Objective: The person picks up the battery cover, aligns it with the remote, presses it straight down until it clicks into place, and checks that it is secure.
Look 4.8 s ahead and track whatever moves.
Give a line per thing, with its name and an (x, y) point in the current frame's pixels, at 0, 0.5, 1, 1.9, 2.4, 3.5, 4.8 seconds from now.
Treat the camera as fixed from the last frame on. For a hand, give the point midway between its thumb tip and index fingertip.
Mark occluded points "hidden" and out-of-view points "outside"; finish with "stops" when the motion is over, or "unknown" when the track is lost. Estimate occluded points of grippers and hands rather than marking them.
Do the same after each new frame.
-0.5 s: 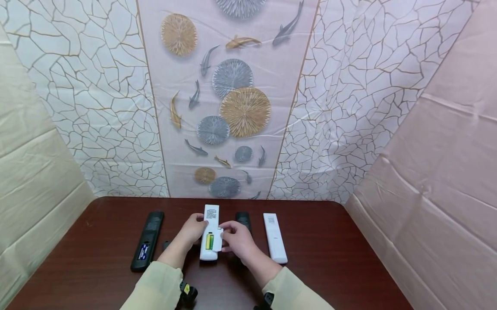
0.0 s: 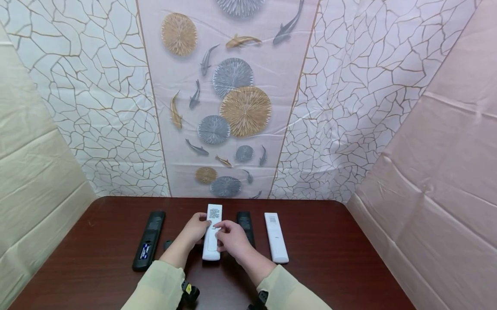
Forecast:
right hand: (220, 229) (222, 229) (223, 229) (228, 222) (227, 220) (227, 225) (234, 235)

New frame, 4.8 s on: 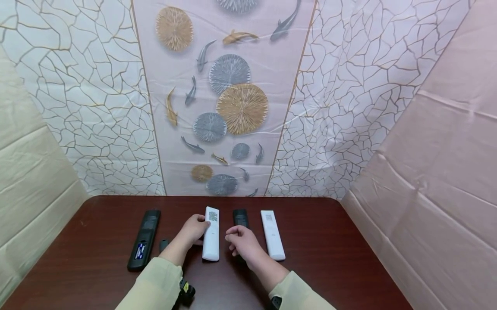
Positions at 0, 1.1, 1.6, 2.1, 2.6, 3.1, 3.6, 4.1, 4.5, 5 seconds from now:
left hand: (212, 219) (207, 219) (196, 220) (180, 222) (159, 228) (154, 231) (154, 230) (155, 228) (154, 225) (150, 223)
right hand: (231, 233) (228, 236) (220, 235) (203, 234) (182, 239) (175, 241) (166, 246) (167, 244) (169, 237) (172, 233)

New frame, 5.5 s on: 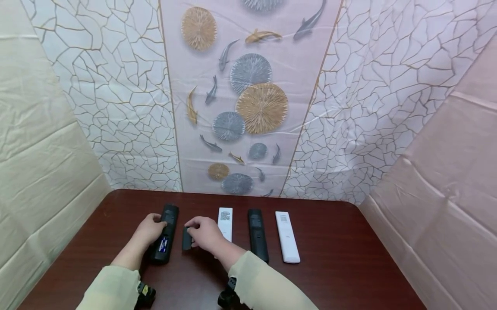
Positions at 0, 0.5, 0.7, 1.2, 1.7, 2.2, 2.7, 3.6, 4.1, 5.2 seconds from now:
black remote control: (165, 233) (177, 232) (180, 233) (184, 232) (188, 232) (191, 232) (191, 232) (194, 232) (195, 229) (195, 227)
black battery cover: (187, 239) (203, 234) (207, 233) (203, 236) (191, 240) (190, 241) (191, 242) (193, 242) stops
left hand: (168, 218) (179, 215) (183, 215) (187, 215) (191, 214) (194, 214) (194, 215) (196, 213) stops
right hand: (193, 227) (208, 221) (213, 221) (208, 224) (198, 227) (197, 230) (198, 230) (205, 223) (207, 220) (214, 228)

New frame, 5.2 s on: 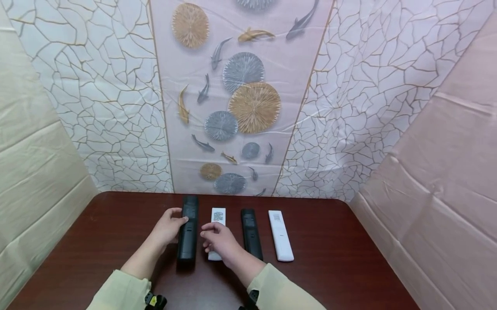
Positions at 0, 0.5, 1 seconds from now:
right hand: (207, 229) (233, 241) (253, 251)

